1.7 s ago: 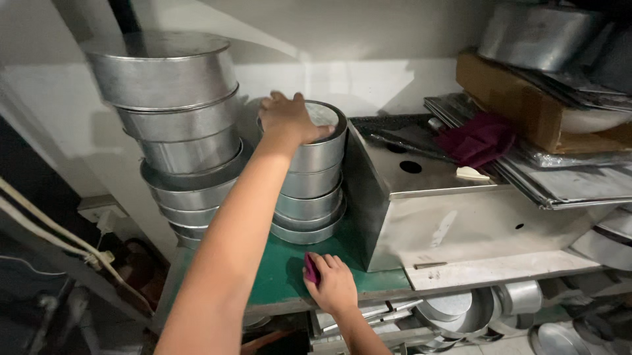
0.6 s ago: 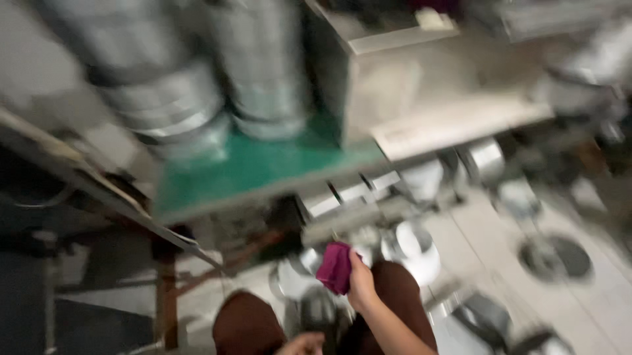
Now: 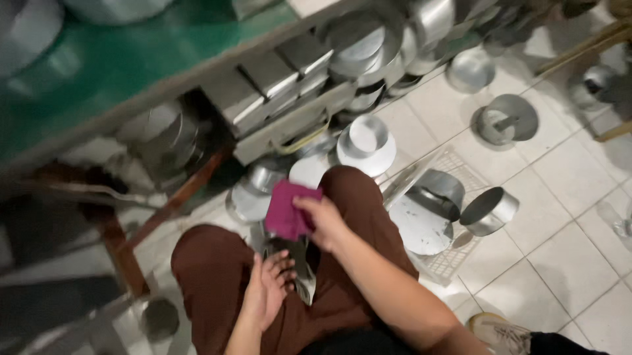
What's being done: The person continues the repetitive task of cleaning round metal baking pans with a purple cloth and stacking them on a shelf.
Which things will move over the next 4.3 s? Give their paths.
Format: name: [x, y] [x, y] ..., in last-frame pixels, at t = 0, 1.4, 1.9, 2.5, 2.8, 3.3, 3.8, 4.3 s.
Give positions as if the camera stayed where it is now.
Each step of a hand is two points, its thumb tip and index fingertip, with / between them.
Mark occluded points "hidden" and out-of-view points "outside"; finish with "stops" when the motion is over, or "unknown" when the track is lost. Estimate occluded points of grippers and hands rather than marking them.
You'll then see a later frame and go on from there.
purple cloth: [290, 209] [280, 218] [276, 224] [269, 226] [269, 219] [265, 205] [239, 162] [284, 130]
round metal baking pan: [249, 201] [249, 201] [255, 208] [258, 201] [250, 198] [211, 195] [201, 187] [247, 149]
left hand: [257, 259]/[286, 257] [238, 204]/[210, 205] [253, 208]/[236, 222] [236, 204]/[238, 217] [244, 197]/[234, 212] [202, 185]/[190, 214] [170, 193]/[170, 206] [229, 166]/[232, 172]
right hand: [295, 204]/[295, 198] [288, 224]/[284, 217] [281, 228]/[272, 217] [273, 228]/[266, 220] [275, 225]/[276, 218] [273, 205]/[281, 204] [239, 168]/[246, 159] [278, 132]/[293, 123]

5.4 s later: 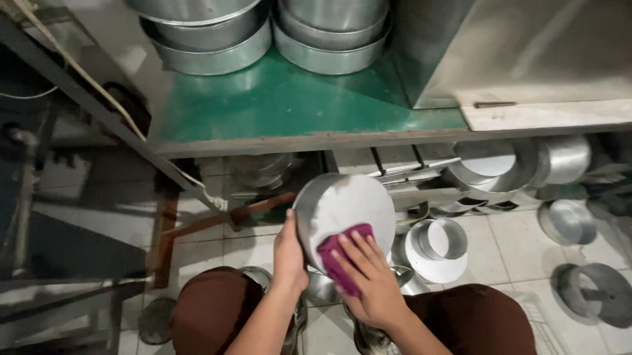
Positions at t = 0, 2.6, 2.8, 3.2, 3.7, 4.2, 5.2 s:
purple cloth: [343, 254] [356, 242] [349, 235] [346, 231] [355, 210] [332, 212] [361, 207]
round metal baking pan: [344, 223] [340, 240] [335, 232] [339, 217] [333, 220] [347, 232] [339, 230]
left hand: [292, 216]/[313, 219] [270, 249]/[299, 244] [268, 240]/[296, 236] [281, 214]/[309, 209] [279, 214]/[303, 216] [294, 218]/[316, 222] [287, 217]/[310, 220]
right hand: [338, 286]/[341, 252] outside outside [344, 267]/[343, 244] [361, 235]/[355, 218] [320, 253]/[326, 219] [348, 239]/[356, 205]

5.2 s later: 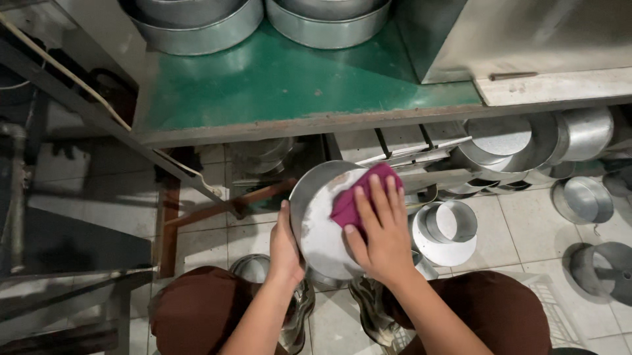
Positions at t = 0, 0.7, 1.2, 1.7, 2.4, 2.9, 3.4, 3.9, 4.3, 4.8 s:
purple cloth: [363, 196] [343, 210] [360, 195] [352, 209] [336, 219] [354, 221] [339, 225] [382, 212] [349, 222] [323, 235]
round metal baking pan: [341, 220] [315, 203] [335, 217] [337, 227] [330, 226] [316, 223] [319, 224] [339, 241] [334, 241] [323, 228]
left hand: [285, 208]/[310, 209] [255, 211]/[283, 199] [285, 195]/[299, 207] [314, 220]/[311, 250] [316, 224]/[295, 249] [308, 229]/[286, 256] [307, 226]/[282, 252] [302, 229]/[297, 244] [328, 222]/[313, 250] [293, 212]/[290, 246]
right hand: [350, 230]/[359, 194] [338, 242]/[345, 203] [350, 227]/[352, 193] [343, 234]/[343, 209] [338, 251]/[335, 219] [360, 237]/[359, 203] [341, 258]/[339, 229] [386, 221]/[372, 208] [349, 236]/[345, 213] [322, 275]/[314, 244]

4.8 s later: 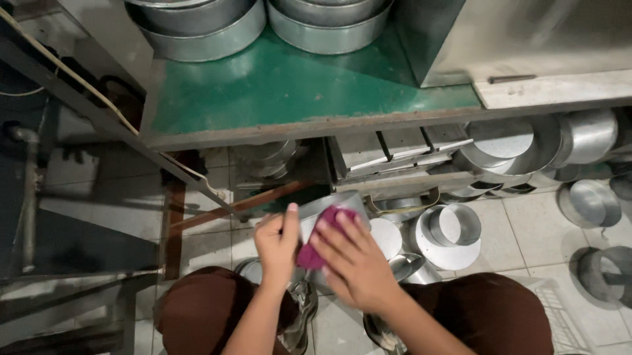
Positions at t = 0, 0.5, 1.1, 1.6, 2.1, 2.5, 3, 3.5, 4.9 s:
purple cloth: [324, 237] [338, 228] [337, 237] [362, 228] [365, 213] [389, 213] [361, 227] [332, 228] [346, 220]
round metal baking pan: [324, 230] [313, 227] [316, 223] [319, 234] [322, 236] [332, 242] [335, 247] [318, 231] [320, 232]
left hand: [294, 213]/[292, 247] [286, 217]/[277, 247] [281, 214]/[279, 244] [287, 219]/[276, 244] [286, 217]/[274, 245] [283, 220]/[283, 235] [331, 230]/[318, 243] [303, 215]/[293, 248] [293, 218]/[281, 246]
right hand: [323, 276]/[315, 244] [344, 256]/[339, 225] [340, 272]/[332, 243] [370, 235]/[366, 205] [374, 233]/[374, 197] [395, 225]/[384, 201] [365, 237]/[356, 221] [329, 263]/[323, 235] [349, 245]/[347, 211]

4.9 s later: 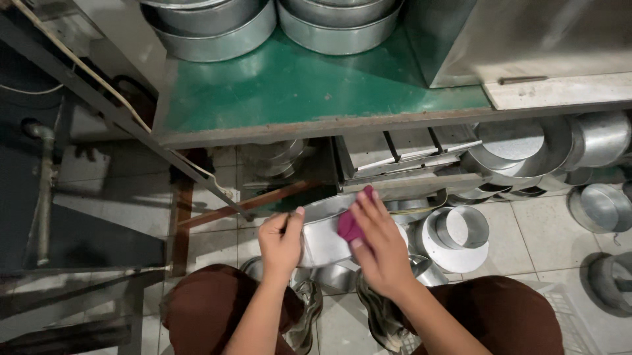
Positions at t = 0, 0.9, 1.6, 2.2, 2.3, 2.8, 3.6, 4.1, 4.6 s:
purple cloth: [354, 219] [344, 234] [383, 217] [343, 227] [332, 229] [341, 237] [344, 237] [349, 230] [359, 208]
round metal baking pan: [327, 231] [325, 231] [350, 243] [329, 237] [328, 237] [326, 230] [324, 230] [328, 234] [329, 234]
left hand: [300, 217]/[288, 244] [296, 217]/[286, 241] [333, 238]/[329, 235] [315, 220]/[299, 246] [315, 218]/[305, 247] [299, 215]/[294, 242] [297, 215]/[286, 239] [301, 219]/[287, 243] [296, 219]/[296, 242]
right hand: [356, 245]/[354, 210] [345, 267]/[334, 238] [384, 221]/[376, 215] [348, 245]/[350, 209] [333, 256]/[334, 223] [335, 271]/[330, 241] [346, 263]/[341, 232] [354, 253]/[351, 221] [371, 237]/[366, 206]

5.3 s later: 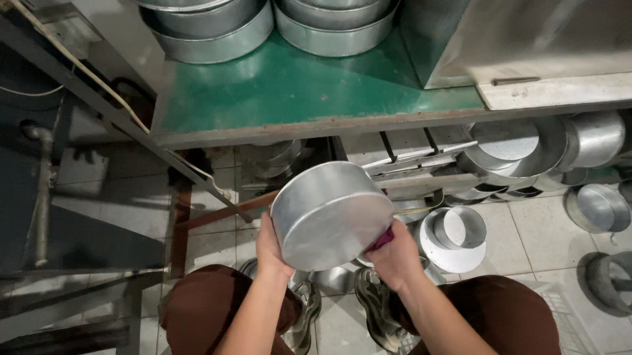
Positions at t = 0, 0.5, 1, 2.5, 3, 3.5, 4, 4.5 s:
purple cloth: [382, 238] [334, 226] [389, 209] [345, 215] [342, 227] [346, 219] [365, 214] [359, 213]
round metal baking pan: [332, 216] [329, 241] [331, 231] [367, 232] [368, 238] [365, 241] [368, 231] [359, 230]
left hand: [270, 213]/[286, 212] [308, 223]/[303, 246] [263, 217]/[273, 228] [347, 246]/[326, 201] [342, 250]/[328, 202] [337, 251]/[330, 203] [344, 250]/[326, 201] [340, 249]/[323, 200]
right hand: [391, 224]/[373, 219] [342, 263]/[332, 232] [396, 224]/[386, 220] [356, 251]/[348, 234] [345, 262]/[335, 241] [347, 253]/[340, 217] [365, 241]/[366, 234] [358, 238]/[359, 233]

